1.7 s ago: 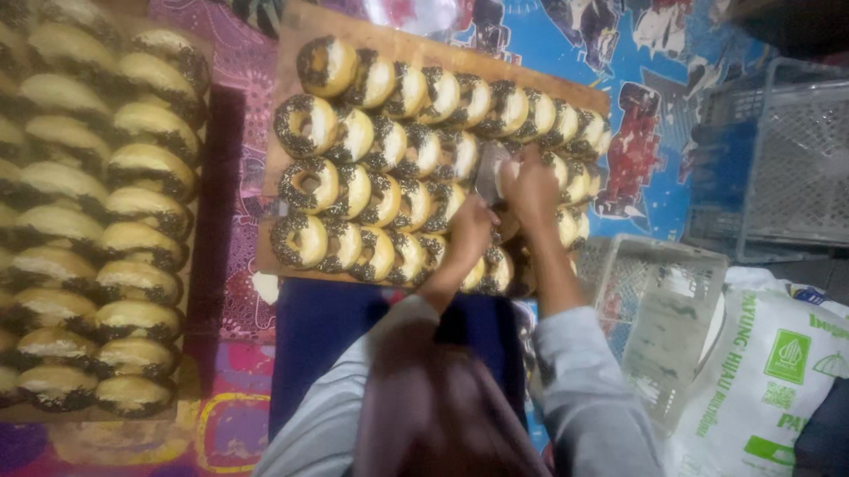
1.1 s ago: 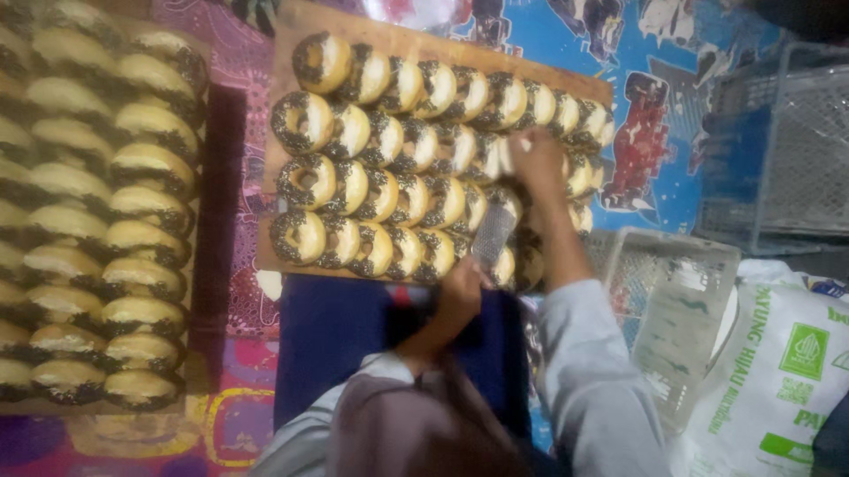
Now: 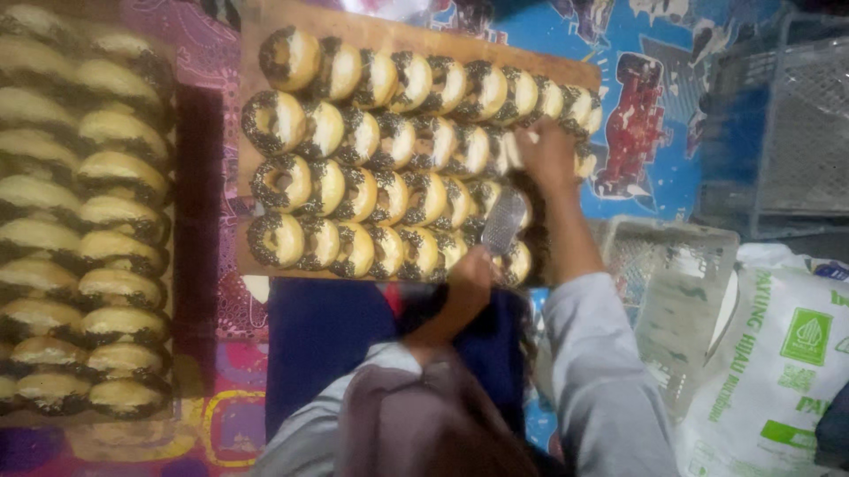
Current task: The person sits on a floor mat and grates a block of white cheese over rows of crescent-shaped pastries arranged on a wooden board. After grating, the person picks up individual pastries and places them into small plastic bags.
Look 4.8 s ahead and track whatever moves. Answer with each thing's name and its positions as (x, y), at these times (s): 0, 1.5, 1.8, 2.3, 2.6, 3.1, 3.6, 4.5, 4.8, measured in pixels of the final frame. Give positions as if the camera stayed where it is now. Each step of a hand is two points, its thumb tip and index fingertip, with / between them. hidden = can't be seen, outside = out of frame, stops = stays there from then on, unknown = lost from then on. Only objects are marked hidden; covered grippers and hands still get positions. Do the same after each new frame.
small metal hand grater: (503, 220) (534, 210) (559, 176) (555, 192) (562, 222) (570, 172) (569, 180) (575, 242) (570, 224)
thin piece of white cheese: (513, 148) (580, 169) (574, 176) (566, 166) (582, 170) (583, 176) (574, 160) (610, 192) (587, 225)
left hand: (483, 260)/(493, 262) (516, 244)/(520, 253) (550, 225)/(552, 216) (543, 227)/(547, 236) (544, 255)/(546, 264) (564, 203)/(562, 202) (560, 202)/(561, 204) (556, 275)/(558, 272) (562, 256)/(568, 258)
right hand: (520, 131)/(533, 130) (593, 150)/(597, 159) (582, 163)/(592, 164) (575, 147)/(584, 148) (591, 152)/(599, 160) (590, 156)/(601, 162) (583, 141)/(593, 146) (614, 172)/(611, 178) (595, 209)/(601, 209)

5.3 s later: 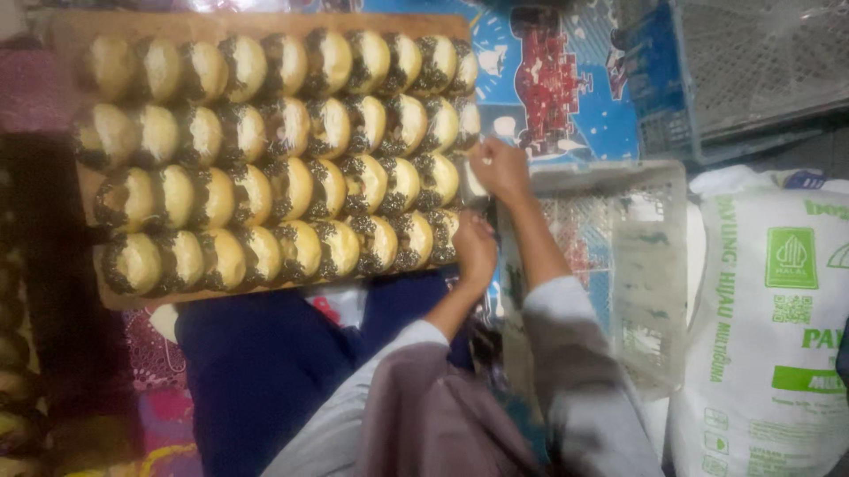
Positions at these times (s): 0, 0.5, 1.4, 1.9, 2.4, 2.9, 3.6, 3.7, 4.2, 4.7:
small metal hand grater: (468, 182) (482, 225) (443, 200) (418, 231) (413, 198) (400, 258) (384, 200) (385, 207) (354, 228) (356, 205)
thin piece of white cheese: (476, 176) (476, 174) (450, 189) (448, 180) (423, 189) (415, 182) (393, 187) (391, 187) (382, 187) (361, 187)
left hand: (473, 220)/(483, 223) (480, 265)/(487, 264) (449, 240)/(459, 241) (419, 277)/(429, 265) (418, 234)/(426, 234) (393, 297)/(403, 291) (389, 238)/(401, 237) (392, 248)/(401, 247) (357, 269)/(372, 268) (365, 244)/(373, 235)
right hand: (474, 154)/(486, 158) (476, 151)/(483, 152) (447, 164)/(458, 164) (450, 164)/(457, 168) (415, 168)/(428, 167) (415, 158)/(427, 160) (380, 168)/(396, 161) (383, 163)/(396, 159) (378, 162)/(388, 166) (349, 164)/(361, 159)

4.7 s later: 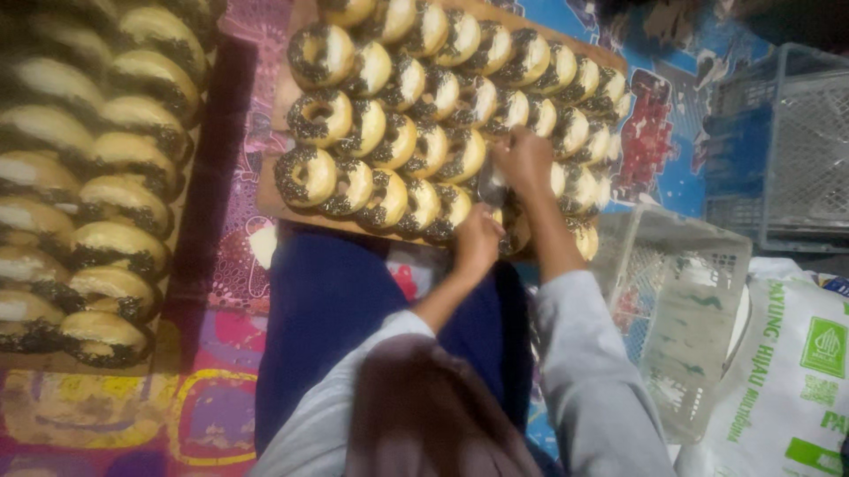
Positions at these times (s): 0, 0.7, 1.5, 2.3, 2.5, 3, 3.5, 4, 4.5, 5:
small metal hand grater: (491, 179) (464, 163) (443, 212) (418, 159) (419, 166) (425, 209) (383, 159) (380, 179) (346, 176) (349, 147)
thin piece of white cheese: (500, 166) (479, 163) (488, 152) (426, 150) (423, 142) (428, 129) (392, 156) (384, 134) (381, 131) (351, 124)
left hand: (486, 216)/(494, 211) (460, 198)/(470, 200) (432, 259)/(445, 247) (421, 197)/(435, 201) (424, 199)/(435, 196) (419, 257)/(427, 243) (391, 202)/(402, 196) (386, 216)/(395, 209) (343, 216)/(358, 212) (361, 187)/(370, 182)
right hand: (501, 142)/(510, 142) (482, 135)/(486, 140) (488, 127)/(499, 142) (420, 135)/(434, 133) (419, 129)/(433, 126) (422, 116)/(437, 107) (386, 134)/(396, 128) (383, 122)/(395, 119) (377, 116)/(386, 117) (346, 101)/(354, 95)

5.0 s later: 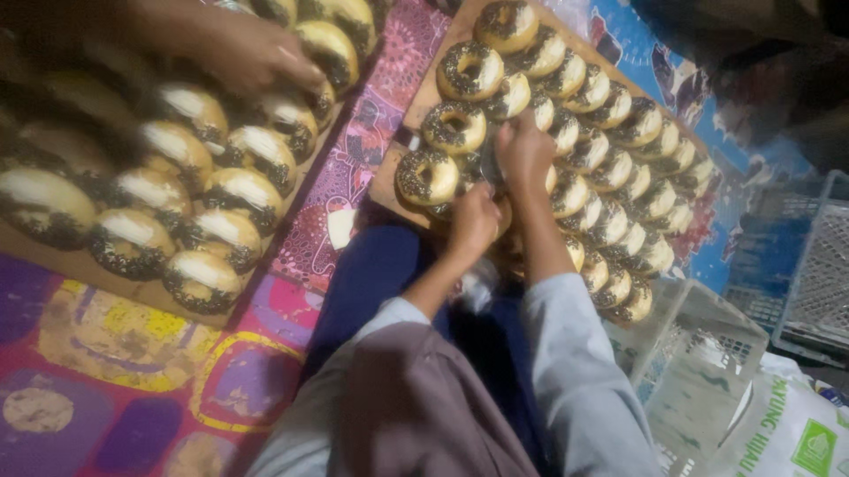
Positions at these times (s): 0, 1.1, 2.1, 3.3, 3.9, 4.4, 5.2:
small metal hand grater: (490, 162) (458, 147) (420, 220) (411, 223) (291, 243) (285, 272) (414, 230)
thin piece of white cheese: (501, 143) (470, 133) (469, 165) (454, 153) (306, 220) stops
thick block of white cheese: (340, 227) (340, 227) (340, 227) (340, 227) (330, 219) (321, 213) (473, 227)
left hand: (487, 201)/(496, 199) (458, 177)/(468, 182) (404, 263)/(417, 256) (394, 267)/(409, 257) (302, 276)/(308, 265) (285, 307)/(296, 307) (399, 277)/(407, 264)
right hand: (507, 122)/(516, 119) (472, 108)/(483, 114) (474, 149)/(479, 152) (444, 145)/(451, 157) (299, 224)/(305, 213) (310, 237)/(335, 208) (480, 232)/(490, 194)

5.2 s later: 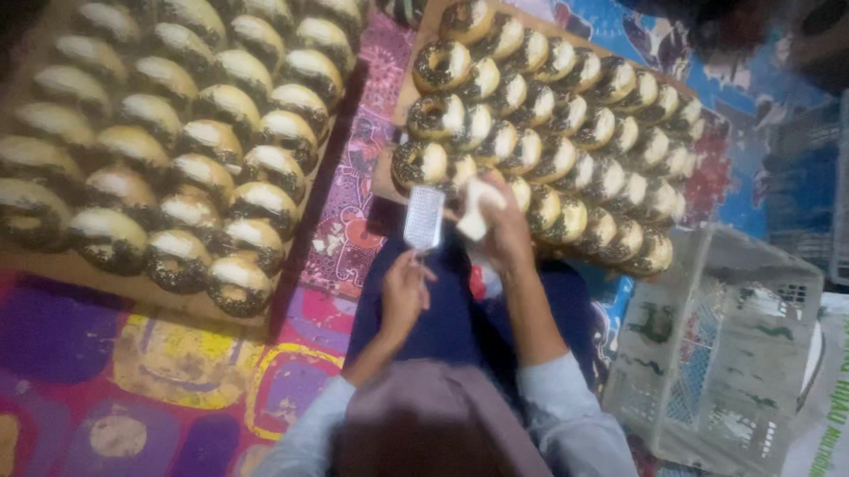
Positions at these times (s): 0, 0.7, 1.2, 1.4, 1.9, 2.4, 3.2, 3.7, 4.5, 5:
small metal hand grater: (423, 219) (469, 183) (468, 181) (468, 181) (481, 220) (496, 196) (506, 220) (517, 203) (556, 217) (547, 230)
thick block of white cheese: (478, 208) (513, 181) (495, 180) (491, 170) (528, 169) (521, 193) (562, 199) (538, 193) (587, 224) (568, 204)
left hand: (417, 262)/(423, 251) (462, 226)/(471, 216) (465, 221)/(471, 213) (467, 223)/(473, 213) (470, 263)/(480, 255) (488, 235)/(496, 226) (492, 257)/(502, 252) (508, 241)/(517, 238) (543, 255)/(550, 251) (538, 266)/(545, 261)
right hand: (479, 203)/(483, 171) (496, 181)/(503, 180) (482, 177)/(494, 175) (479, 169)/(494, 169) (522, 149)/(525, 172) (515, 188)/(531, 199) (546, 184)/(550, 204) (532, 181)/(544, 197) (586, 214)/(591, 234) (569, 191)/(576, 207)

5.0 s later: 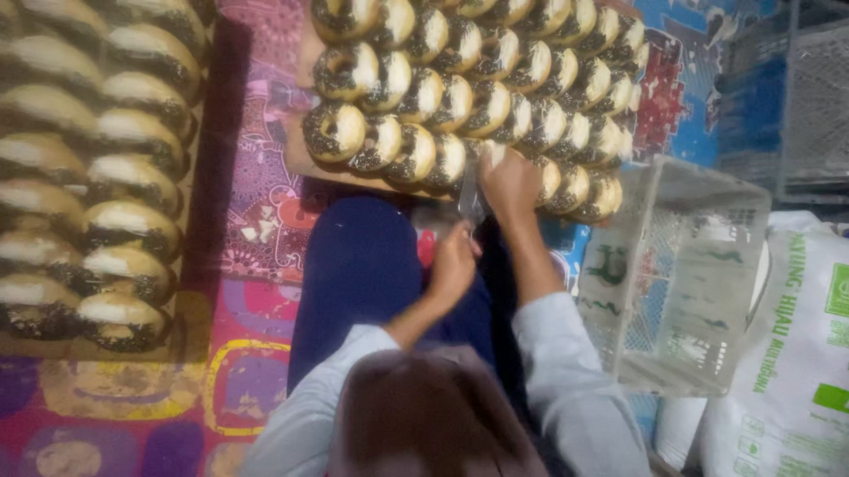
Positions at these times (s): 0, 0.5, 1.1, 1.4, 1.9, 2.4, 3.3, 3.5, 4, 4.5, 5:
small metal hand grater: (471, 191) (495, 196) (494, 205) (507, 230) (542, 187) (532, 200) (565, 196) (562, 197) (570, 238) (587, 205) (584, 252)
thick block of white cheese: (492, 156) (547, 181) (516, 162) (570, 170) (563, 191) (557, 169) (588, 194) (585, 188) (622, 192) (606, 198) (610, 189)
left hand: (465, 232)/(473, 225) (481, 240)/(491, 231) (483, 245)/(492, 236) (486, 273)/(496, 266) (526, 227)/(536, 220) (520, 239)/(529, 231) (550, 235)/(560, 228) (549, 238)/(561, 229) (541, 278)/(553, 271) (569, 244)/(579, 236) (560, 284)/(569, 276)
right hand: (487, 144)/(500, 160) (534, 169)/(546, 189) (509, 149)/(522, 168) (556, 160)/(559, 173) (555, 186)/(568, 190) (547, 164)/(558, 179) (581, 187)/(593, 193) (580, 181)/(587, 187) (615, 183)/(612, 197) (599, 197)/(609, 207) (612, 183)/(609, 198)

